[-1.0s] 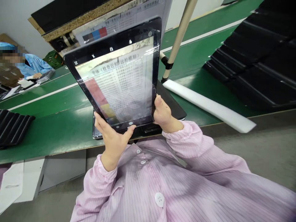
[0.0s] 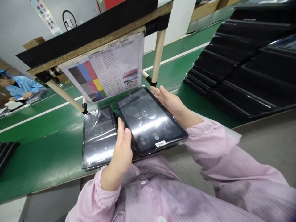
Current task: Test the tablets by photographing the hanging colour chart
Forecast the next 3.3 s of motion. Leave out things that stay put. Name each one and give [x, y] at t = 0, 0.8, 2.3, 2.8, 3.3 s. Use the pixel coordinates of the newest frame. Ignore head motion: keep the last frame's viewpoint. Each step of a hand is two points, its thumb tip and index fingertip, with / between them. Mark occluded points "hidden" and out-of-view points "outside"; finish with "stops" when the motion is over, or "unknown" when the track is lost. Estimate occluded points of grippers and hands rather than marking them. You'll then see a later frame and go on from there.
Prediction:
black tablet: [149, 120] [141, 119] hidden [142, 121] [106, 135]
black tablet: [99, 138] [99, 138] [105, 136] [105, 137] [85, 139]
left hand: [126, 127]/[120, 118] [93, 139]/[95, 132] [89, 139]/[85, 129] [88, 138]/[86, 129] [78, 135]/[85, 129]
right hand: [157, 85]/[146, 88] [153, 111]/[143, 109] unknown

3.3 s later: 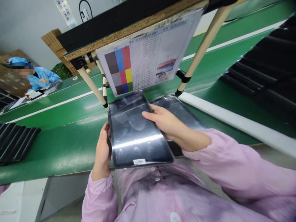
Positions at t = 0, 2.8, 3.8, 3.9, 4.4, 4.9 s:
black tablet: hidden [129, 130] [129, 130] [129, 130] [122, 132] [125, 130]
left hand: [105, 128]/[109, 122] [148, 169]/[155, 156] [130, 159]/[134, 144] [131, 160]/[133, 144] [115, 143]/[108, 140] [118, 137]/[111, 139]
right hand: [143, 113]/[139, 106] outside [177, 111]/[177, 97] [178, 111]/[177, 97] [180, 111]/[178, 98] [180, 112]/[179, 97]

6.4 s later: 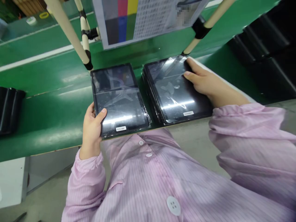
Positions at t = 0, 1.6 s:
black tablet: [119, 100] [121, 108]
left hand: [107, 108]/[100, 101] [127, 78]/[125, 70]
right hand: [183, 72]/[187, 59] [192, 68]/[188, 63]

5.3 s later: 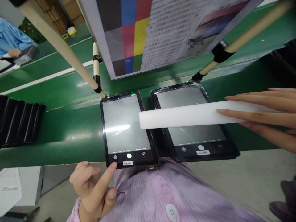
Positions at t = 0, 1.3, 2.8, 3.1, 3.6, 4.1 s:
black tablet: [126, 129] [126, 129] [117, 131] [120, 134] [134, 117] [154, 108]
white foam strip: [206, 114] [271, 104] outside stops
left hand: [112, 188]/[116, 165] [164, 169]/[170, 159] [96, 138]/[99, 133] [101, 148]/[100, 134] [109, 162]/[100, 141] [159, 154]/[110, 145]
right hand: [235, 120]/[212, 113] outside/[291, 114] [217, 154]/[207, 126] [178, 163]/[166, 137] [244, 149]/[172, 117] [248, 139]/[183, 125]

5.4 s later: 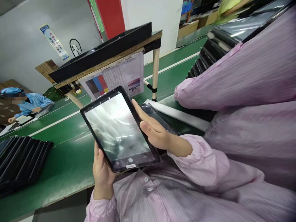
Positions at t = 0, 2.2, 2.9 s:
black tablet: [119, 131] [111, 146] [111, 146]
black tablet: [160, 120] [158, 123] [123, 121]
left hand: [99, 147]/[96, 137] [139, 134]/[132, 128] [128, 149]/[100, 137]

